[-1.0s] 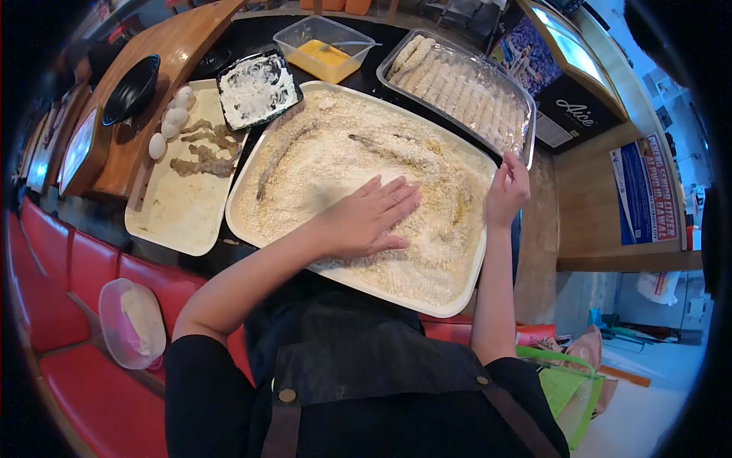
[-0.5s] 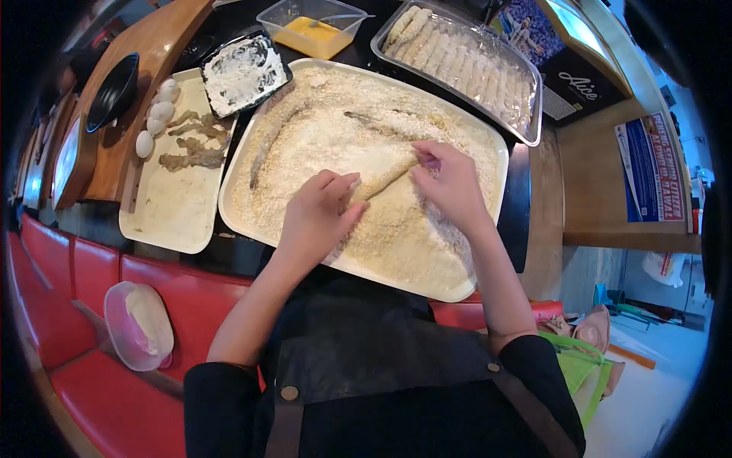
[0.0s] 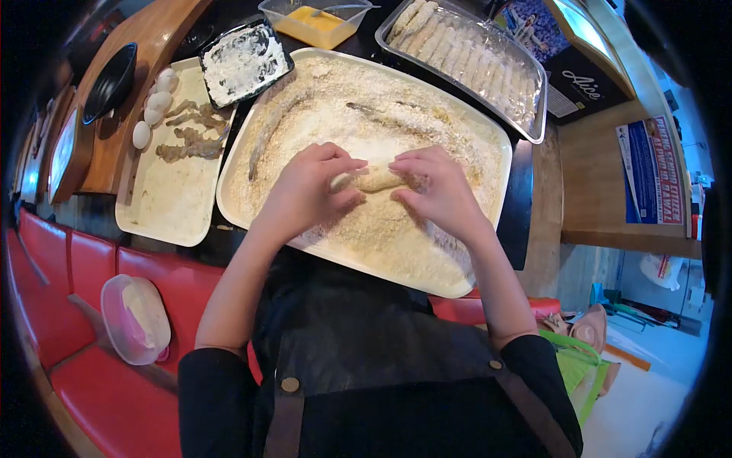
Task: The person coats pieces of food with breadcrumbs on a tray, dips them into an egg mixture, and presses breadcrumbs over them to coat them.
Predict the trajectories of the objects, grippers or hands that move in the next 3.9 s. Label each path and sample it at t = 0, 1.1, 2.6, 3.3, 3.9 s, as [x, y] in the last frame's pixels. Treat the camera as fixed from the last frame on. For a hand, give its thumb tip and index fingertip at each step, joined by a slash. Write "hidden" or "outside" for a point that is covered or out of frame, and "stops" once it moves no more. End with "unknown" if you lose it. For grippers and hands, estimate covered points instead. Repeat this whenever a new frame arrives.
breadcrumb-coated shrimp: [376, 180] [370, 194] hidden [382, 146] [444, 22]
left hand: [358, 187]/[363, 162] [362, 205]/[363, 187] [399, 236]/[421, 185] [388, 160]/[378, 143] [453, 28]/[434, 26]
right hand: [399, 187]/[397, 164] [384, 204]/[379, 179] [475, 148]/[470, 138] [548, 153]/[550, 143] [548, 154]/[549, 145]

